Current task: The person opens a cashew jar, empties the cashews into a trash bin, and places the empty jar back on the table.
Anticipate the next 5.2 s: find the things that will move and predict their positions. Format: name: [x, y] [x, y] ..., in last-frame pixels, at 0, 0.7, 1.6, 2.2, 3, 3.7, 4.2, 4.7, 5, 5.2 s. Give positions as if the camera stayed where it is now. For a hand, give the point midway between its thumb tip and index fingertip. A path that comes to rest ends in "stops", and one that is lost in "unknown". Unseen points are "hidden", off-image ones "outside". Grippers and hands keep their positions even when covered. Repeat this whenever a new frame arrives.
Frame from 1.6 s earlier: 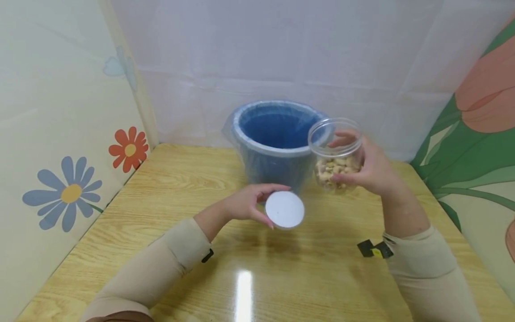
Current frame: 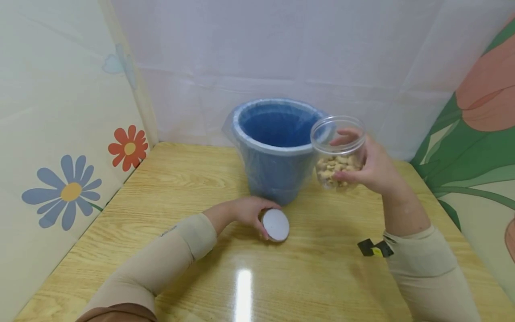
clear plastic cashew jar: [339, 153] [339, 153] [337, 152] [338, 151] [338, 151] [340, 150] [340, 150] [342, 142] [345, 131] [349, 121]
left hand: [265, 223] [263, 226] [265, 221] [263, 207] [246, 155] [225, 115] [229, 119] stops
right hand: [326, 154] [327, 154] [324, 154] [324, 152] [326, 152] [327, 150] [327, 150] [330, 143] [333, 130] [336, 120]

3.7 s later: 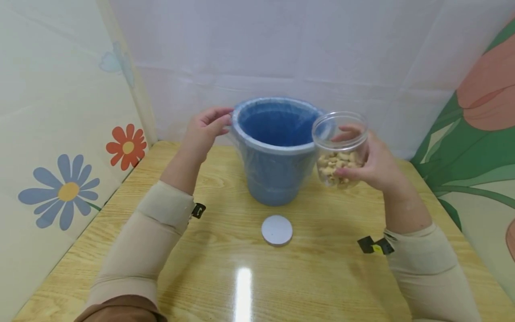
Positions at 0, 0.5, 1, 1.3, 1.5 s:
clear plastic cashew jar: [340, 149] [341, 149] [343, 142] [346, 130] [349, 120]
right hand: [328, 150] [328, 149] [330, 142] [334, 129] [337, 119]

